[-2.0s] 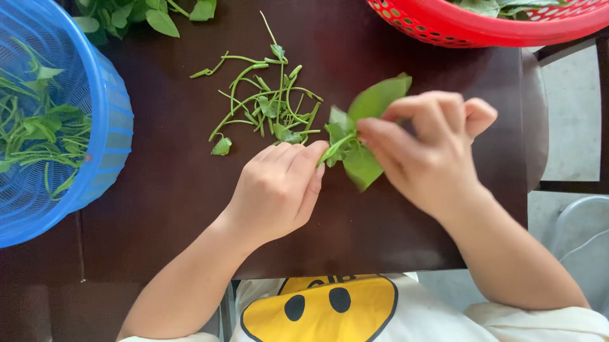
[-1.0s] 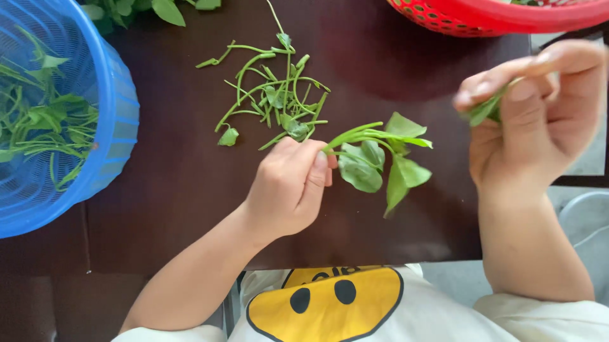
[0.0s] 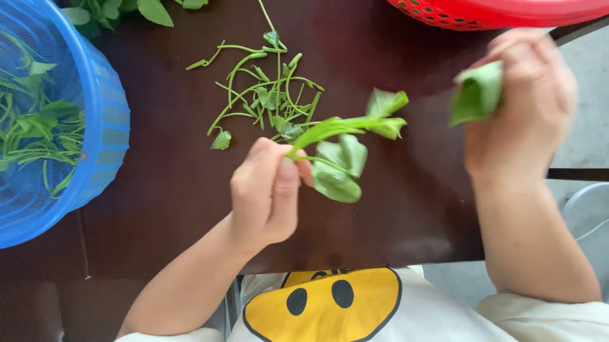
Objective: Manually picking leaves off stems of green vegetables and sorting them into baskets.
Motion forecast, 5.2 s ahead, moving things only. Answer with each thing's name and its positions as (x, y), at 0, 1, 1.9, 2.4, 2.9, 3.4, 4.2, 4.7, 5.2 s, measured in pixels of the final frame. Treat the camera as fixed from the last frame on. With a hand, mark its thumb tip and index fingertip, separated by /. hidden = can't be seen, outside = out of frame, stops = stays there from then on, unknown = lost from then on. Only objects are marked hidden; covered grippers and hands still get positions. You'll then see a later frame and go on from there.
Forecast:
leafy green sprig: (333, 138) (373, 186) (364, 184) (362, 170) (349, 141) (327, 135) (308, 111) (295, 111) (297, 108)
left hand: (291, 160)/(300, 153) (318, 181)/(320, 179) (314, 173)/(322, 175) (313, 169)/(315, 173) (319, 156)/(322, 143) (317, 143)/(307, 134) (296, 124)/(295, 109) (287, 123)/(286, 113) (282, 113)/(275, 110)
right hand: (497, 70)/(474, 82) (423, 127)/(422, 115) (407, 188)/(390, 169) (553, 107)/(556, 78) (462, 3)/outside (327, 150)/(318, 131) (323, 117)/(317, 106) (306, 118)/(305, 115) (301, 118)/(305, 113)

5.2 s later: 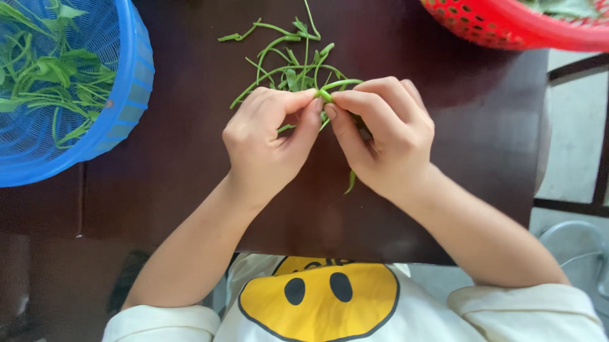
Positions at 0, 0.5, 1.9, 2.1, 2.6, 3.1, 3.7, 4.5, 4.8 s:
leafy green sprig: (331, 95) (388, 134) hidden hidden hidden hidden hidden hidden hidden
leafy green sprig: hidden hidden hidden hidden outside (356, 41) (337, 70) (354, 107) (335, 95)
leafy green sprig: hidden hidden hidden hidden outside outside (282, 46) stops
left hand: (313, 99)/(310, 94) (291, 81)/(286, 75) (302, 80)/(271, 40) (300, 78)/(271, 37) (279, 53)/(238, 2) (361, 94)/(361, 28) (366, 102)/(373, 83) (339, 123)/(334, 111) (343, 118)/(330, 120)
right hand: (332, 106)/(339, 101) (378, 78)/(368, 66) outside outside outside (399, 46)/outside (381, 140)/(414, 23) (361, 121)/(371, 96) (383, 108)/(384, 92)

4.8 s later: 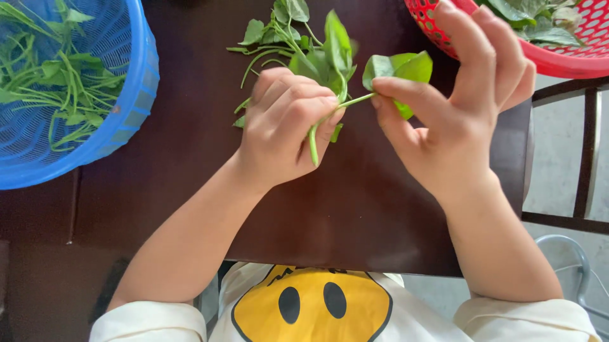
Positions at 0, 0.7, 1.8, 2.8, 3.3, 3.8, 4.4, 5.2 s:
leafy green sprig: (335, 85) (319, 65) (295, 56) (332, 94) (372, 118) (381, 140) (405, 118) (372, 101)
left hand: (343, 107)/(330, 108) (275, 65)/(275, 80) (241, 49)/(254, 65) (315, 110)/(314, 111) (357, 140)/(346, 138) (365, 160)/(358, 160) (362, 138)/(363, 135) (354, 113)/(337, 107)
right hand: (380, 100)/(382, 83) (454, 97)/(433, 88) (542, 44)/(529, 43) (375, 98)/(378, 90) (402, 90)/(395, 90) (494, 122)/(500, 105) (439, 108)/(438, 89) (373, 108)/(380, 103)

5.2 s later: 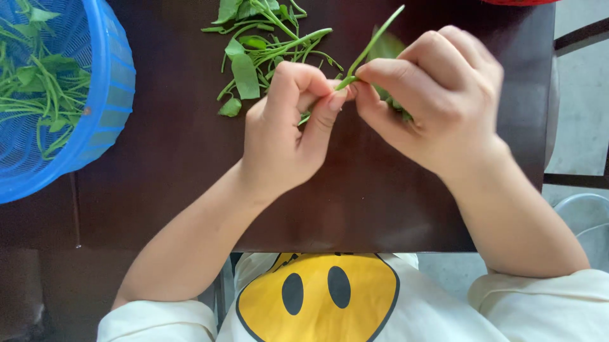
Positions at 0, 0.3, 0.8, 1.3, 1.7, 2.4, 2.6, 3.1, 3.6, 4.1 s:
leafy green sprig: (360, 78) (424, 57) outside outside (19, 114) stops
leafy green sprig: (262, 17) (262, 17) (262, 17) (262, 17) (262, 17) outside outside (267, 31) (332, 112) (341, 93)
left hand: (340, 94)/(321, 88) (394, 161)/(385, 164) (327, 69)/(309, 46) (343, 66)/(320, 39) (339, 59)/(314, 33) (309, 4)/outside (295, 10)/(307, 8) outside (287, 76)/(299, 71) (289, 50)/(302, 57)
right hand: (364, 86)/(370, 80) (444, 16)/(439, 23) outside outside outside (343, 81)/(331, 36) (342, 76)/(335, 19) (396, 42)/(387, 15) (360, 101)/(357, 82) (377, 69)/(364, 67)

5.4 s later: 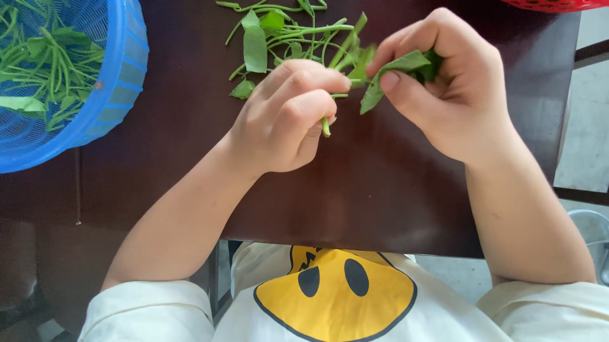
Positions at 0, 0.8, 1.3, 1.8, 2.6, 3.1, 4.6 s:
leafy green sprig: (347, 68) (333, 58) (318, 42) (328, 52) (359, 105) (343, 108) (71, 14)
left hand: (327, 103)/(323, 105) (339, 113)/(336, 108) (338, 91)/(331, 83) (282, 56)/(282, 49) (326, 81)/(317, 76) (333, 93)/(326, 85) (312, 67)/(316, 38)
right hand: (385, 77)/(403, 64) (339, 121)/(329, 122) (403, 58)/(388, 51) (571, 17)/(578, 5) (376, 81)/(351, 88) (350, 103)/(354, 93) (137, 12)/outside

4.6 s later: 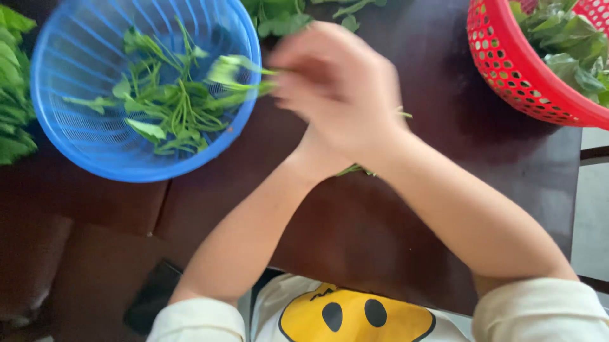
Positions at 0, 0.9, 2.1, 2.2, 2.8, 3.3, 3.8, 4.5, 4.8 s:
leafy green sprig: hidden outside (419, 198) (416, 188) (433, 175) (428, 179) (478, 198) (436, 206) (442, 200)
left hand: (369, 130)/(376, 110) (367, 130)/(376, 125) (408, 173)/(412, 167) (409, 181)/(415, 179) (416, 178)/(423, 172) (402, 171)/(408, 174) (373, 108)/(378, 104) (426, 204)/(429, 194) (405, 163)/(410, 161)
right hand: (281, 82)/(283, 65) outside (467, 165)/(462, 162) (484, 151)/(478, 152) (487, 162)/(489, 159) (473, 185)/(483, 177) (547, 233)/(551, 224) (464, 193)/(464, 190) (490, 189)/(490, 184)

